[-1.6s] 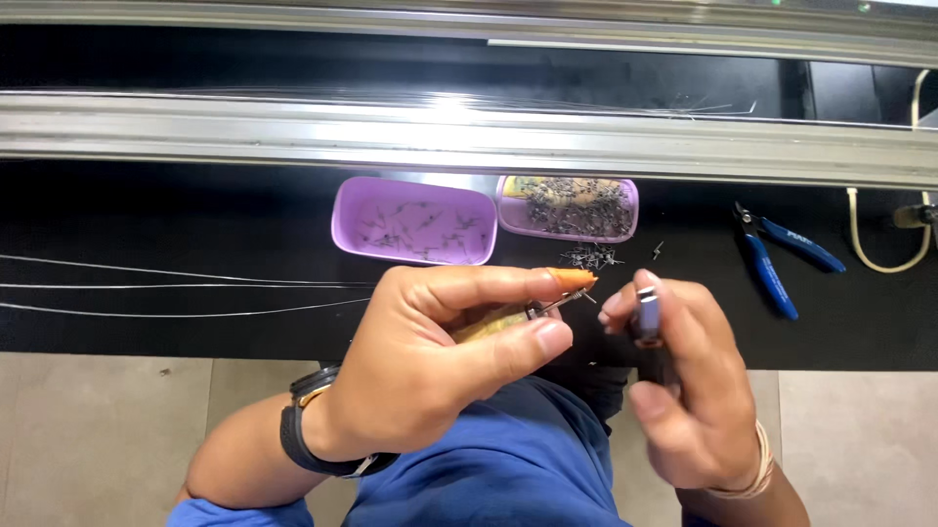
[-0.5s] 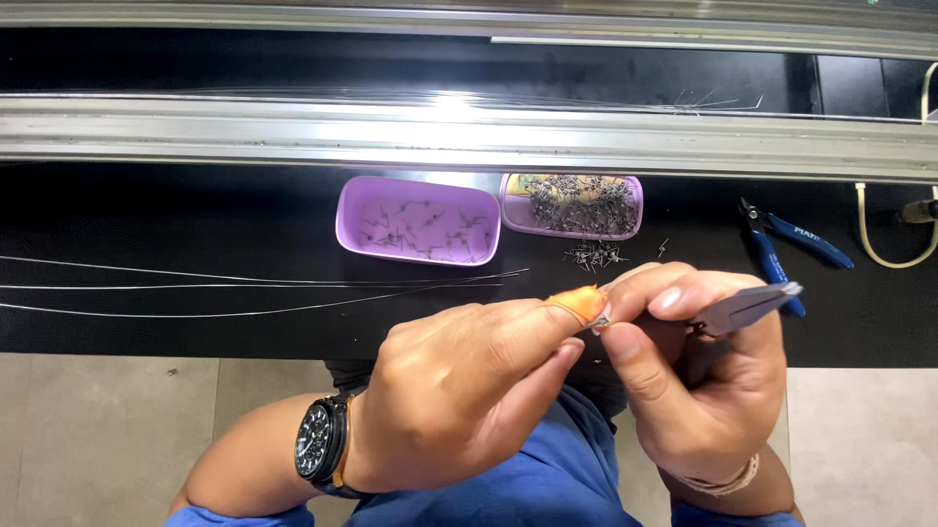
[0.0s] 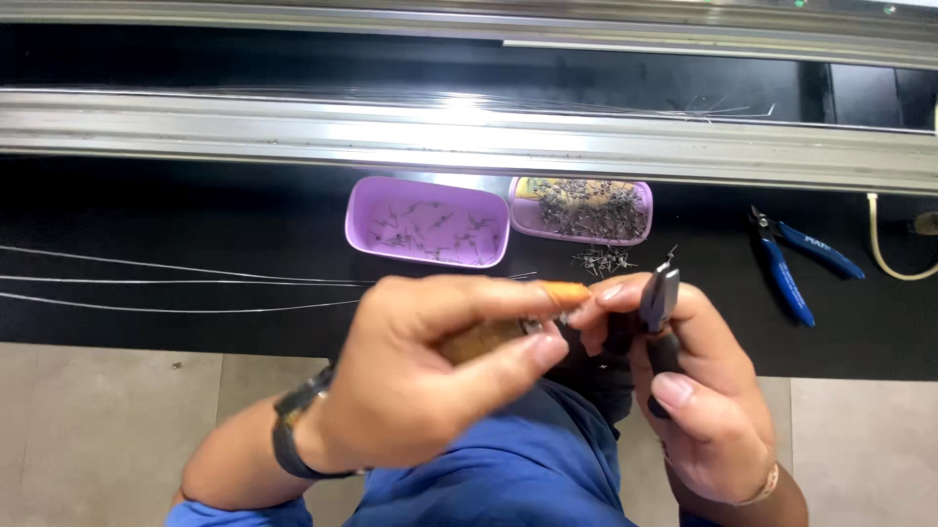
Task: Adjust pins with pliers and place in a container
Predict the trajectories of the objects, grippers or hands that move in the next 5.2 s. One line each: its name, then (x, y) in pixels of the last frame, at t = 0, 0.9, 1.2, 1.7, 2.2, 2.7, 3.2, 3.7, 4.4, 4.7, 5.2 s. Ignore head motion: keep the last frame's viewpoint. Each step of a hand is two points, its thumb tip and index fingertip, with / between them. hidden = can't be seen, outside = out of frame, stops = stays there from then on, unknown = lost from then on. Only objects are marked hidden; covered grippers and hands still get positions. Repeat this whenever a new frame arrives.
black-handled flat-nose pliers: (655, 319) (609, 359) (620, 350) (616, 358) (600, 352) (607, 354) (592, 364) (638, 394) (562, 415) (560, 432) (590, 320)
wooden-handled awl tool: (484, 340) (460, 330) (459, 329) (467, 342) (494, 312) (460, 328) (449, 333) (439, 338) (422, 313) (416, 302) (404, 284)
small metal spring pin: (592, 318) (558, 305) (556, 304) (572, 318) (557, 280) (557, 300) (538, 312) (519, 325) (451, 446) (453, 461) (483, 259)
left hand: (555, 344)/(578, 299) (523, 344)/(541, 294) (524, 352)/(532, 308) (534, 363)/(545, 318) (513, 327)/(540, 301) (524, 347)/(544, 301) (534, 341)/(534, 318) (517, 361)/(510, 314) (437, 465)/(442, 425) (431, 484)/(445, 442) (474, 287)/(486, 252)
right hand: (670, 388)/(622, 305) (626, 397)/(594, 311) (628, 404)/(619, 299) (630, 411)/(612, 316) (588, 382)/(610, 310) (621, 415)/(592, 313) (609, 408)/(593, 325) (642, 441)/(619, 352) (569, 410)/(526, 416) (556, 407)/(508, 432) (606, 373)/(591, 286)

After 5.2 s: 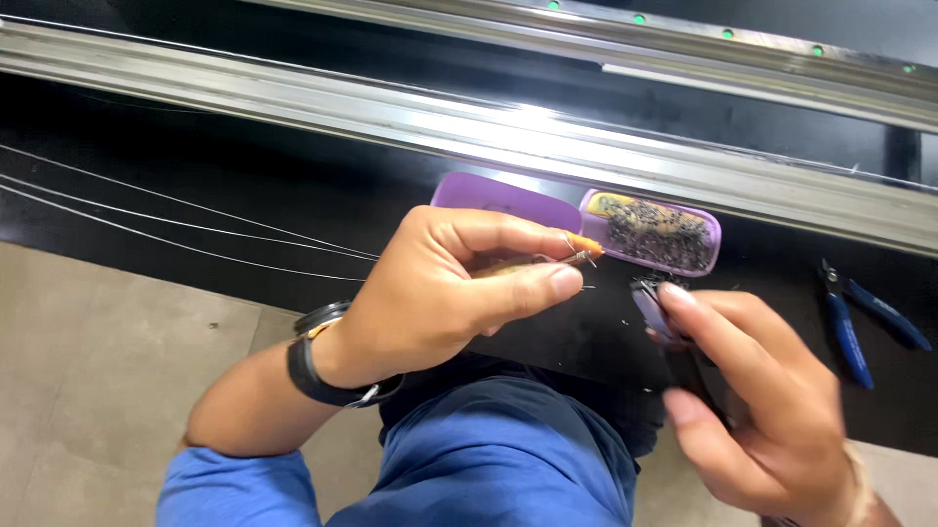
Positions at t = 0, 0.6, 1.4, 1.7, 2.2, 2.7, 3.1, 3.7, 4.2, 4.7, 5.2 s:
black-handled flat-nose pliers: (667, 334) (635, 325) (737, 298) (769, 316) (732, 302) (703, 306) (677, 348) (666, 361) (665, 379) (657, 373) (657, 377)
wooden-handled awl tool: (506, 268) (517, 279) (531, 291) (563, 306) (627, 336) (588, 316) (555, 299) (551, 310) (551, 330) (590, 303) (552, 322)
small metal spring pin: (585, 256) (595, 272) hidden hidden hidden hidden hidden hidden hidden hidden hidden
small metal spring pin: hidden hidden hidden (717, 345) (696, 327) (672, 306) (649, 286) (644, 299) (638, 330) (634, 290) (636, 315)
left hand: (574, 281)/(587, 250) (582, 292)/(597, 266) (564, 290)/(584, 244) (645, 360)/(681, 328) (639, 347)/(691, 335) (645, 346)/(683, 325) (618, 320)/(640, 275) (610, 336)/(622, 300) (613, 353)/(627, 315) (583, 343)/(631, 304) (615, 348)/(635, 273)
right hand: (674, 388)/(675, 301) (657, 372)/(647, 291) (759, 319)/(727, 286) (733, 345)/(736, 308) (697, 336)/(697, 296) (692, 348)/(671, 302) (668, 392)/(698, 303) (681, 418)/(664, 323) (677, 419)/(672, 338) (651, 420)/(670, 335) (658, 424)/(665, 340)

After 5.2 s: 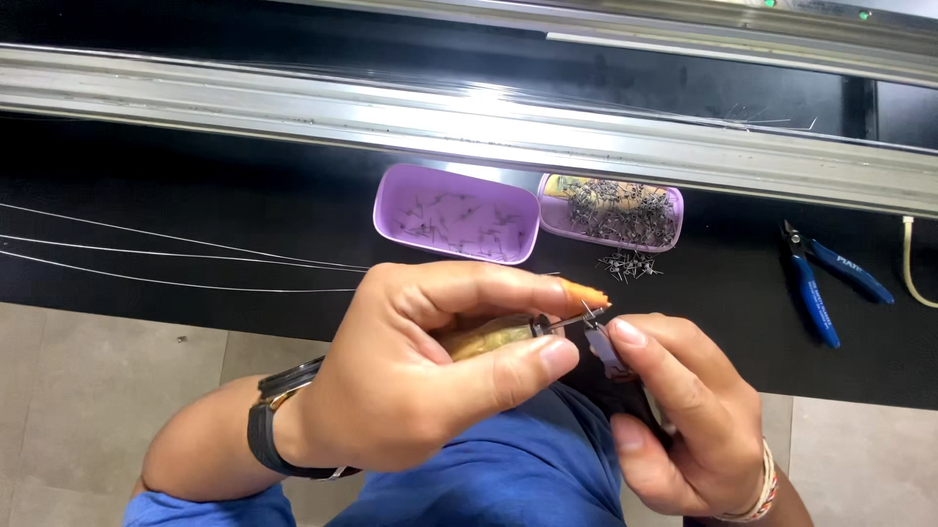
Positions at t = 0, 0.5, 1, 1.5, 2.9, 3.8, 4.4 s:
black-handled flat-nose pliers: (619, 372) (614, 375) (650, 397) (606, 419) (582, 323) (846, 288) (691, 392)
wooden-handled awl tool: (495, 335) (482, 336) (437, 371) hidden (444, 293) (484, 304) hidden
blue-handled wire cutters: (816, 266) (816, 266) (816, 266) (816, 266) (816, 266) (812, 285) (678, 346)
small metal spring pin: (589, 313) (554, 344) (511, 382) (456, 446) (535, 272) (557, 293) (603, 333)
left hand: (563, 357)/(579, 273) (564, 350)/(560, 339) (522, 393)/(512, 362) (461, 456)/(462, 416) (520, 308)/(527, 272) (551, 305)/(561, 279) (590, 339)/(588, 333)
right hand: (623, 420)/(623, 332) (639, 415)/(611, 341) (660, 427)/(637, 382) (620, 443)/(572, 415) (594, 376)/(586, 286) (815, 310)/(855, 289) (700, 401)/(713, 351)

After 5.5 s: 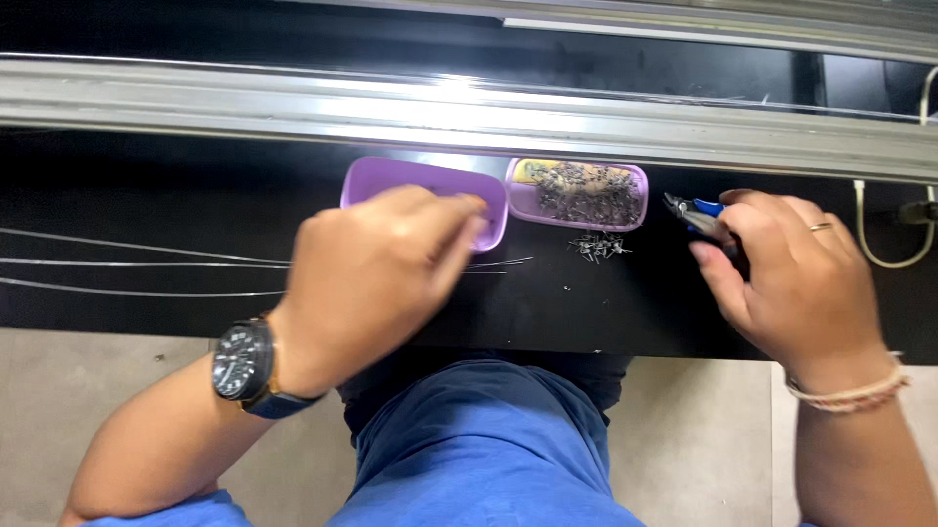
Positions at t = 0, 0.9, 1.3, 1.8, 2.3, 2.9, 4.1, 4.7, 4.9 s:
black-handled flat-nose pliers: (718, 233) (649, 257) (667, 273) (667, 275) (647, 371) (622, 417) (656, 302) (615, 300) (624, 342)
wooden-handled awl tool: hidden (472, 293) (481, 307) (498, 322) (567, 340) hidden (501, 285) (492, 302) (484, 317)
blue-handled wire cutters: (701, 209) (712, 236) stops
small metal spring pin: hidden hidden hidden hidden (649, 302) (645, 326) (581, 255) (581, 271) (576, 300)
left hand: (484, 237)/(486, 229) (503, 286)/(512, 248) (519, 300)/(528, 262) (537, 318)/(548, 280) (611, 341)/(640, 291) (619, 343)/(650, 305) (559, 292)/(578, 246) (556, 310)/(575, 261) (545, 333)/(561, 286)
right hand: (697, 251)/(717, 232) (659, 266)/(644, 246) (681, 282)/(663, 264) (662, 283)/(656, 265) (659, 336)/(665, 320) (646, 357)/(648, 378) (647, 349)/(652, 251) (607, 338)/(634, 283) (650, 378)/(615, 299)

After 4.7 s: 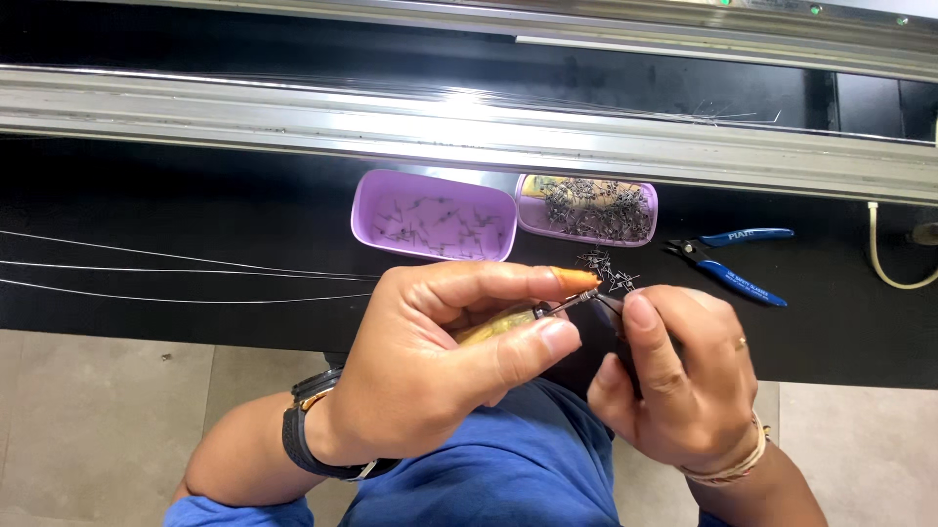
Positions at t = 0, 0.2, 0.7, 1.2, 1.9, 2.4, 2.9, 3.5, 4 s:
black-handled flat-nose pliers: (623, 322) (632, 366) (623, 365) (654, 372) (617, 365) (607, 359) (600, 384) (608, 420) (571, 435)
wooden-handled awl tool: (498, 325) (491, 342) (491, 348) (488, 345) (485, 341) (478, 340) (476, 351) hidden hidden
small metal spring pin: (589, 294) (584, 324) (589, 327) (574, 281) (584, 315) (578, 313) (528, 368) (450, 455) (460, 467)
left hand: (563, 336)/(583, 285) (552, 359)/(569, 312) (556, 373)/(568, 329) (547, 329)/(557, 300) (555, 357)/(571, 278) (545, 351)/(564, 312) (549, 363)/(545, 347) (464, 450)/(464, 413) (443, 495)/(451, 450)
right hand: (614, 360)/(643, 307) (658, 404)/(623, 322) (642, 421)/(632, 333) (636, 417)/(662, 331) (631, 402)/(626, 329) (620, 411)/(616, 323) (632, 432)/(598, 354) (627, 433)/(587, 413) (569, 413)/(523, 437)

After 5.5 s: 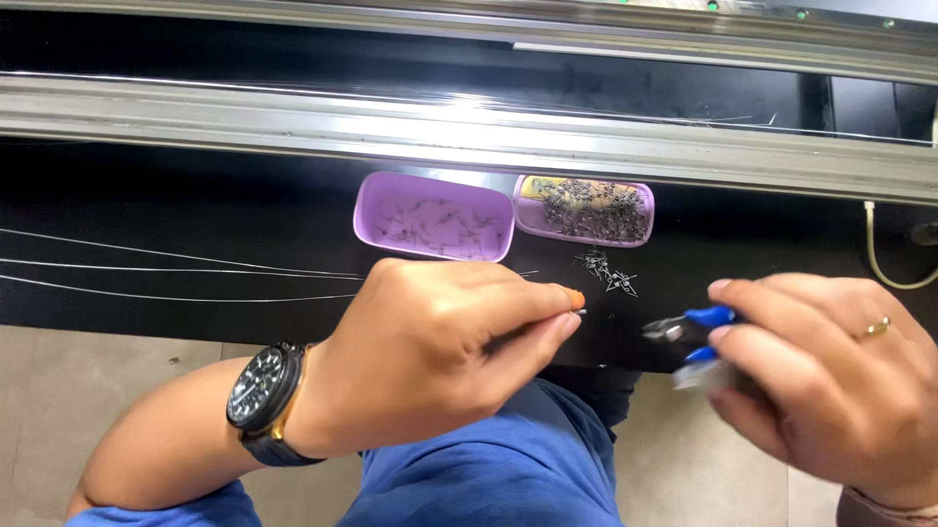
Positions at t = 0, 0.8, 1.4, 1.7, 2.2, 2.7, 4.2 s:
black-handled flat-nose pliers: (714, 376) (646, 379) (676, 285) (709, 271) (626, 300) (716, 243) (708, 311)
wooden-handled awl tool: (506, 340) hidden hidden hidden (472, 294) (538, 337) (530, 330)
blue-handled wire cutters: (701, 332) (640, 332) (678, 254) (714, 240) (748, 234) stops
small metal spring pin: hidden hidden hidden hidden hidden (663, 278) (618, 309)
left hand: (565, 323)/(575, 305) (573, 337)/(579, 316) (540, 288)/(544, 281) (439, 233)/(453, 205) (494, 292)/(503, 247) (568, 326)/(590, 287) (593, 353)/(610, 295)
right hand: (719, 370)/(728, 316) (668, 335)/(672, 341) (666, 311)/(688, 276) (699, 275)/(717, 260) (641, 307)/(625, 292) (661, 275)/(687, 243) (628, 317)/(672, 299)

